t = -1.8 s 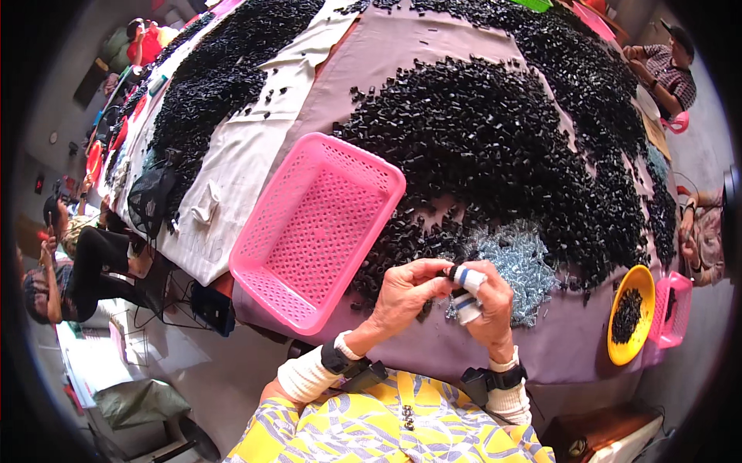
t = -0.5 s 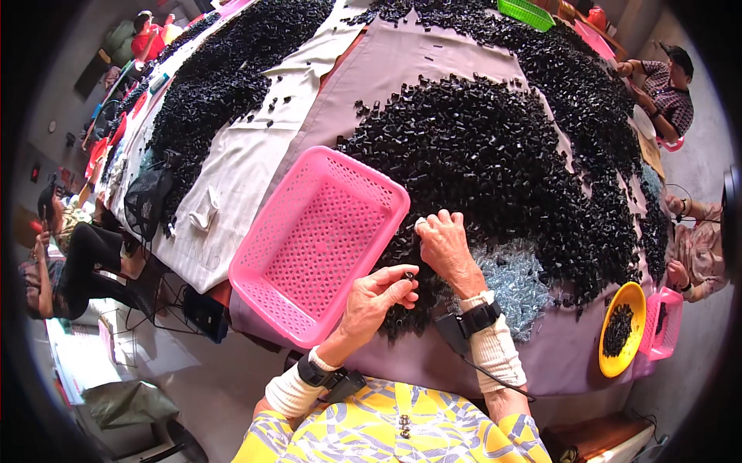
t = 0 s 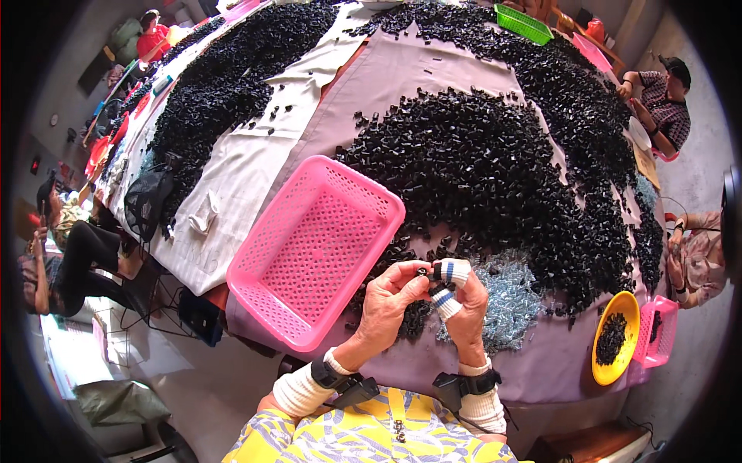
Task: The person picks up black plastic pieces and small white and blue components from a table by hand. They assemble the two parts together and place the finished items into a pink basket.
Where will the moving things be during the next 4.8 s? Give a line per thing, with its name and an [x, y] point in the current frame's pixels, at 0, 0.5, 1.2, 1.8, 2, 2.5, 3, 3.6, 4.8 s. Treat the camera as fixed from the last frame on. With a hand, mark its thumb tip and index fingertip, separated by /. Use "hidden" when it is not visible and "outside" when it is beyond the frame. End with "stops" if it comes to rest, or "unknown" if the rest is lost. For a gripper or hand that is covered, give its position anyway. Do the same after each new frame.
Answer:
black plastic clip: [422, 272] [425, 278] [429, 284] [442, 293] [433, 279] [397, 284] [402, 290] hidden hidden
black plastic clip half: [437, 272] [437, 277] [444, 285] [449, 289] [410, 358] [410, 358] hidden hidden hidden
left hand: [420, 279]/[425, 264] [425, 286]/[428, 270] [430, 292]/[436, 275] [439, 301]/[443, 282] [435, 288]/[440, 277] [400, 291]/[405, 279] [403, 298]/[410, 287] [451, 312]/[446, 305] [430, 276]/[431, 280]
right hand: [430, 291]/[436, 271] [447, 300]/[440, 276] [448, 305]/[449, 284] [453, 303]/[453, 283] [459, 304]/[458, 284] [411, 362]/[399, 353] [411, 346]/[409, 333] [420, 344]/[443, 283] [440, 321]/[450, 274]

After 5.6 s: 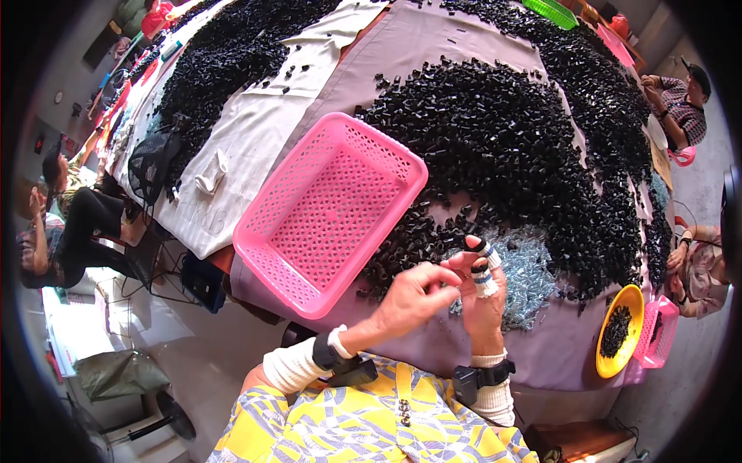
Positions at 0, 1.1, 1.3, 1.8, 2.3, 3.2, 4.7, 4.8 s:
black plastic clip: hidden hidden hidden [419, 254] [439, 282] [429, 266] [466, 257] [467, 256]
left hand: [454, 290]/[458, 280] [418, 252]/[422, 245] [415, 247]/[423, 243] [409, 243]/[430, 240] [433, 283]/[440, 269] [424, 271]/[429, 262] [460, 261]/[465, 250] [461, 261]/[466, 250]
right hand: [480, 264]/[470, 242] [433, 316]/[430, 304] [439, 318]/[435, 305] [447, 293]/[447, 277] [445, 292]/[444, 274] [448, 222]/[448, 218] [468, 275]/[472, 259] [468, 275]/[471, 260]

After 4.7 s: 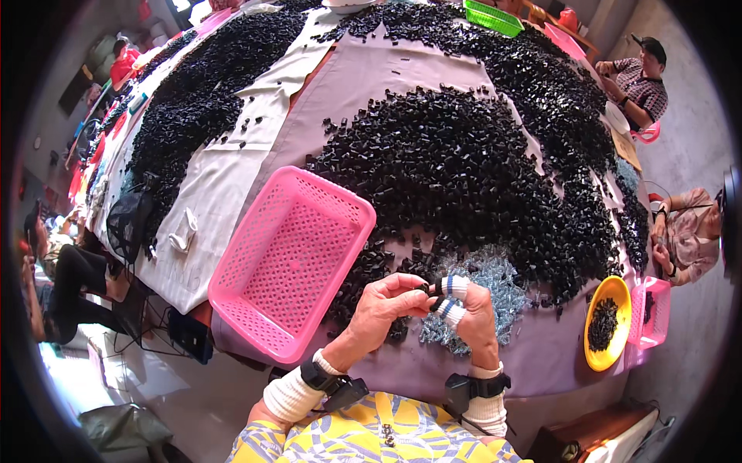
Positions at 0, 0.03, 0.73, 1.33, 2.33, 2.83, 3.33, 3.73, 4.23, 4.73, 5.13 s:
black plastic clip: [423, 288] [423, 287] [428, 291] [438, 292] [442, 290] [443, 286] [442, 284] [441, 287] [439, 287] [436, 285] [432, 296]
left hand: [417, 293]/[421, 282] [418, 293]/[423, 281] [426, 295]/[429, 282] [429, 298]/[436, 282] [433, 298]/[437, 279] [430, 296]/[435, 277] [429, 296]/[438, 275] [427, 298]/[437, 278] [425, 298]/[435, 277] [430, 292]/[437, 282] [420, 286]/[433, 289]
right hand: [429, 304]/[430, 288] [429, 304]/[430, 289] [446, 312]/[442, 289] [446, 304]/[453, 281] [450, 305]/[452, 283] [446, 306]/[450, 282] [446, 301]/[446, 279] [447, 305]/[448, 285] [446, 308]/[444, 285] [441, 310]/[441, 287] [436, 300]/[445, 283]

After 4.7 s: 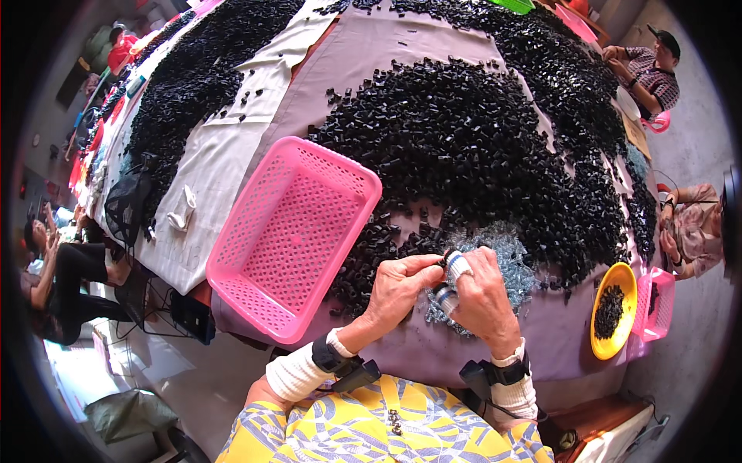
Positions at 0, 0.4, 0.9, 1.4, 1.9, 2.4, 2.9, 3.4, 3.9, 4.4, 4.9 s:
black plastic clip: [444, 262] [439, 274] [442, 277] [444, 283] [429, 278] [390, 257] [313, 235] stops
black plastic clip half: [446, 258] [443, 270] [446, 273] [448, 280] [433, 275] hidden hidden hidden hidden hidden hidden
left hand: [438, 270]/[446, 259] [428, 263]/[441, 266] [433, 267]/[442, 272] [434, 273]/[448, 283] [419, 265]/[437, 277] [374, 259]/[402, 262] [396, 320]/[409, 314] [458, 462]/[461, 457] outside outside [406, 317]/[405, 313]
right hand: [449, 289]/[450, 265] [445, 278]/[454, 261] [440, 286]/[449, 269] [440, 291]/[449, 275] [432, 291]/[442, 273] [425, 289]/[438, 252] [478, 277]/[482, 262] [470, 278]/[468, 266] [468, 274]/[466, 260] [440, 294]/[433, 288] [432, 306]/[431, 297]

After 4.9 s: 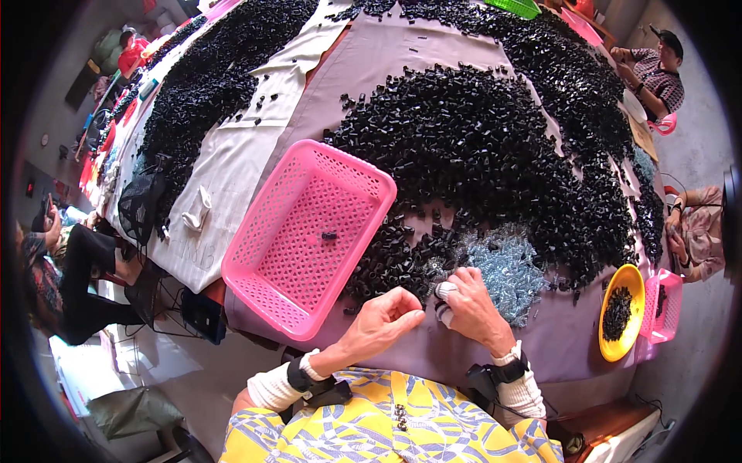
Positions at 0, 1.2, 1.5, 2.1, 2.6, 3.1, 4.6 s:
black plastic clip half: hidden hidden hidden hidden hidden [429, 271] [409, 265]
left hand: [419, 315]/[418, 312] [431, 286]/[436, 286] [430, 288]/[436, 284] [412, 269]/[412, 263] [423, 260]/[419, 249] [425, 279]/[423, 267] [407, 268]/[407, 261]
right hand: [444, 306]/[444, 297] [453, 295]/[455, 283] [448, 296]/[447, 285] [461, 285]/[461, 277] [457, 285]/[459, 275] [449, 279]/[451, 264] [427, 254]/[429, 249]

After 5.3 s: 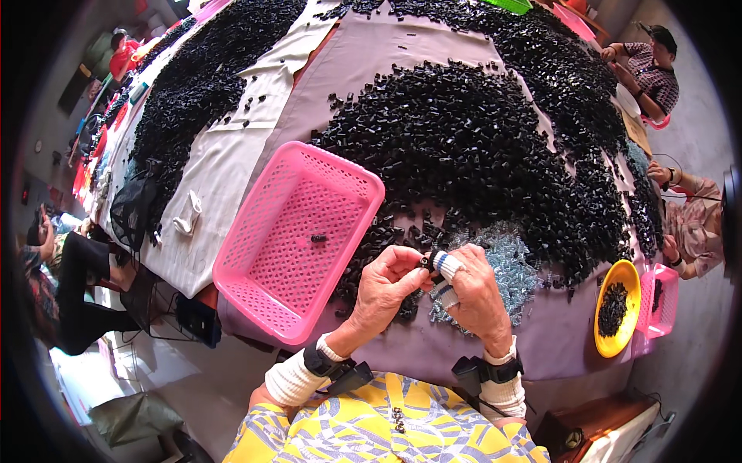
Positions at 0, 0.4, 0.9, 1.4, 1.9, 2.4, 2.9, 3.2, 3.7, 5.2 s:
black plastic clip half: [422, 264] [432, 266] [442, 270] [440, 274] [442, 272] [444, 274] [447, 272] stops
black plastic clip half: [432, 257] [452, 270] stops
left hand: [422, 271]/[422, 258] [428, 276]/[430, 261] [441, 280]/[443, 263] [437, 284]/[443, 264] [439, 282]/[444, 263] [439, 282]/[445, 261] [440, 280]/[449, 259] stops
right hand: [443, 291]/[437, 268] [451, 290]/[452, 268] [451, 281]/[457, 257] [450, 286]/[452, 264] [453, 283]/[458, 260] [451, 287]/[454, 264] [455, 288]/[461, 261] [456, 292]/[461, 263] [457, 289]/[461, 265] [461, 288]/[460, 270]

